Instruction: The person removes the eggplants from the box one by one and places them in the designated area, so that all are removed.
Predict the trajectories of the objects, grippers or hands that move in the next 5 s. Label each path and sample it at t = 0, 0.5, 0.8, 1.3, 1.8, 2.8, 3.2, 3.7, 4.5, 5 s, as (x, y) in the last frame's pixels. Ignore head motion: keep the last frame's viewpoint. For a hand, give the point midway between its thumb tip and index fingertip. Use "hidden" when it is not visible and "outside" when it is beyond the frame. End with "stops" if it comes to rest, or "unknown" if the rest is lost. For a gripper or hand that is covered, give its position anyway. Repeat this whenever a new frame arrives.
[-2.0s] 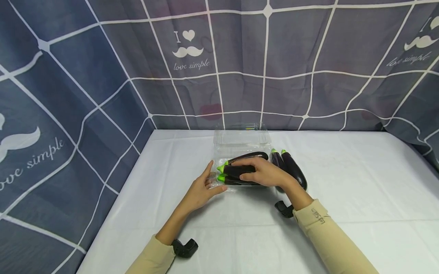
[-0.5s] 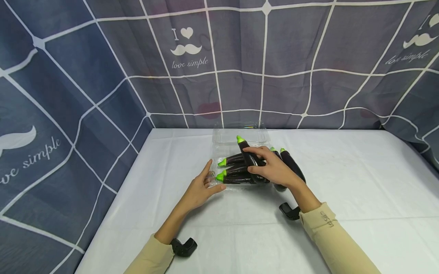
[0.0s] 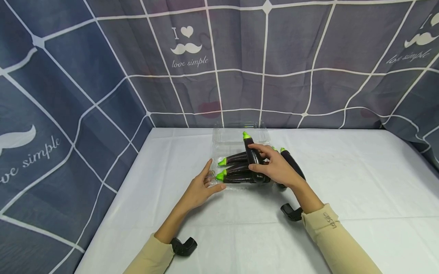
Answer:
dark purple eggplant with green stem: (254, 158) (257, 158) (261, 158) (274, 158) (288, 162) (310, 168) stops
right hand: (247, 156) (250, 155) (254, 155) (267, 155) (282, 158) (304, 165) stops

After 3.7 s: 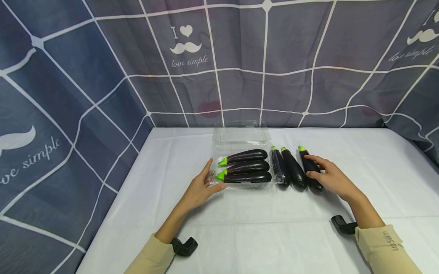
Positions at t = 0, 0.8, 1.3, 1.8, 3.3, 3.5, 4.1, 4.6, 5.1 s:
right hand: (306, 164) (306, 166) (306, 166) (306, 167) (307, 166) (307, 165) (311, 161) (301, 160) (287, 164)

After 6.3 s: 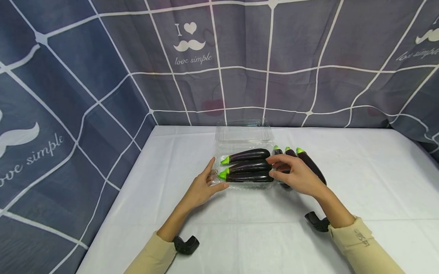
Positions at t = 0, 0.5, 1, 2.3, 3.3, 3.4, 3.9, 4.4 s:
dark purple eggplant with green stem: (248, 177) (248, 177) (248, 177) (246, 176) (247, 166) (247, 165) (249, 163) (251, 162)
right hand: (267, 168) (257, 168) (250, 169) (246, 177) (248, 167) stops

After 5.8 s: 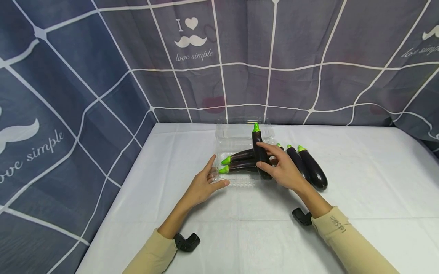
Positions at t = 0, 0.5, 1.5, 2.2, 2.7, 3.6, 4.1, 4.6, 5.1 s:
dark purple eggplant with green stem: (261, 152) (262, 150) (274, 158) (300, 163) (325, 167) (335, 169) (333, 167) (333, 169) (330, 169)
right hand: (256, 154) (257, 151) (270, 158) (296, 164) (320, 167) (332, 165) (329, 163) stops

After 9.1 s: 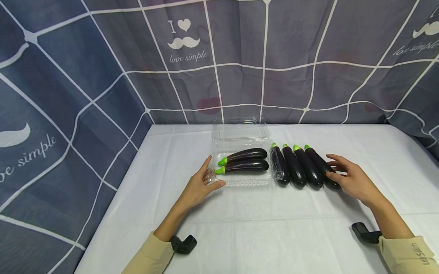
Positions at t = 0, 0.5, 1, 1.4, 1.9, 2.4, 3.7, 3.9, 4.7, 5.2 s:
right hand: (327, 164) (326, 165) (327, 163) (327, 161) (316, 164) (300, 170) (271, 169) (267, 168) (247, 163) (244, 161)

